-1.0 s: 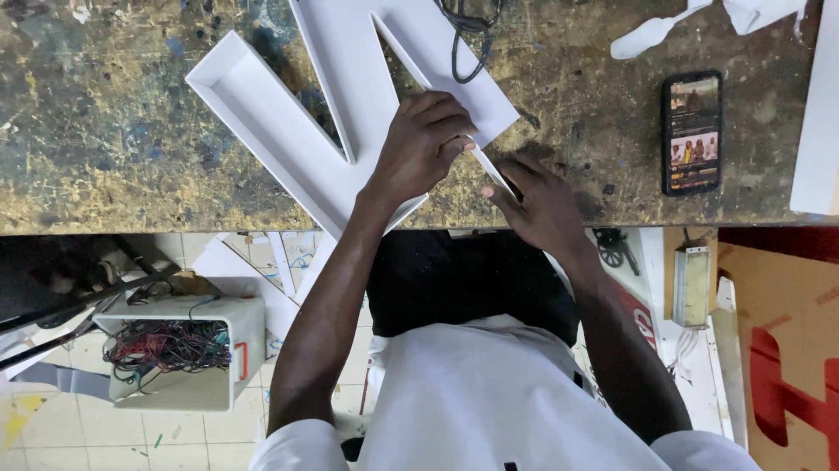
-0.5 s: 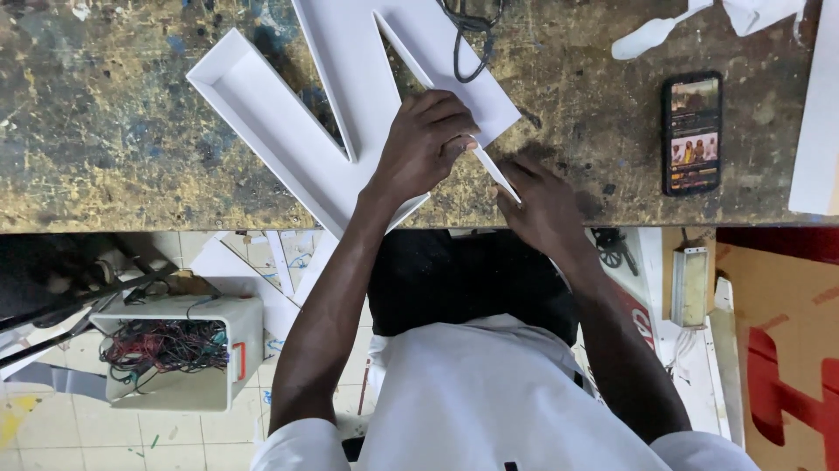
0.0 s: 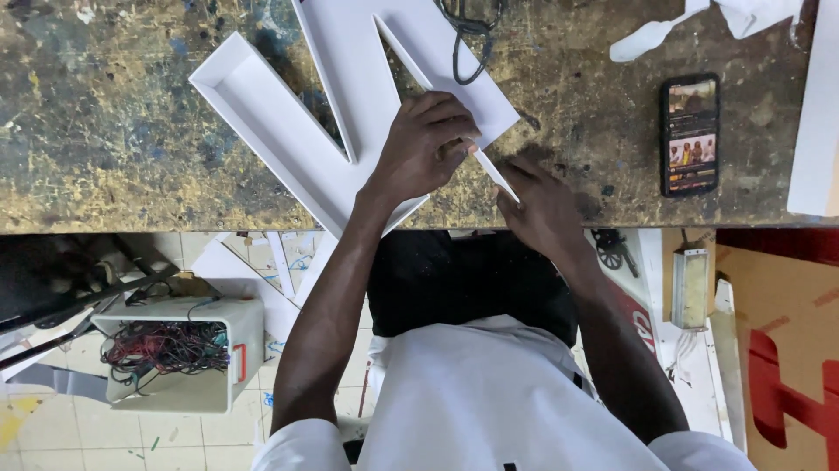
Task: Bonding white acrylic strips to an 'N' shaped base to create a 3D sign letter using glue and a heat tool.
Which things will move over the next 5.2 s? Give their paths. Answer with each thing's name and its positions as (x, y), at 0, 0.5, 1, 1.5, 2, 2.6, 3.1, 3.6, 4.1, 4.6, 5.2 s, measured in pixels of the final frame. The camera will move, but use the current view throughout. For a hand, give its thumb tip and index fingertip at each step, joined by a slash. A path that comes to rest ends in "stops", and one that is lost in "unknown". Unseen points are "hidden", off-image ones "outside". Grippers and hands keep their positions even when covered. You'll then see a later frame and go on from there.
left hand: (474, 143)/(476, 137) (471, 139)/(478, 137) (478, 145)/(476, 143) (469, 141)/(481, 136) (429, 113)/(438, 98) (439, 120)/(451, 114) (474, 151)/(482, 140) (479, 148)/(479, 144) (469, 146)/(479, 145) (464, 144)/(481, 142) (424, 89)/(432, 86)
right hand: (494, 192)/(493, 166) (496, 188)/(493, 167) (500, 191)/(495, 174) (496, 195)/(493, 166) (490, 206)/(503, 157) (501, 201)/(496, 170) (515, 193)/(504, 172) (514, 192)/(499, 171) (515, 196)/(496, 162) (502, 195)/(492, 157) (506, 195)/(492, 162)

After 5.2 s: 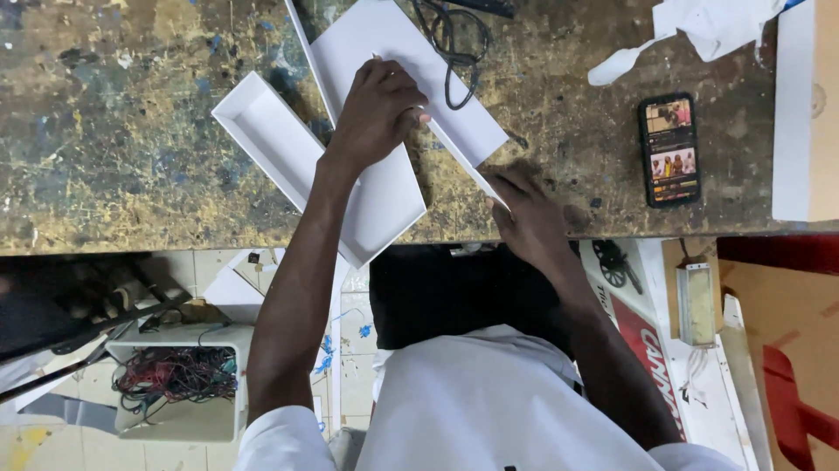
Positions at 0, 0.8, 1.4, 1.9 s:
white acrylic N-shaped letter: (364, 132) (388, 170) (399, 167) (395, 163)
long white acrylic strip: (485, 186) (523, 180) (530, 168) (530, 157)
left hand: (417, 109)/(425, 106) (443, 137)/(435, 134) (446, 129)/(442, 129) (433, 116)/(437, 120)
right hand: (498, 205)/(484, 175) (536, 185)/(519, 168) (546, 180)/(530, 166) (544, 175)/(529, 151)

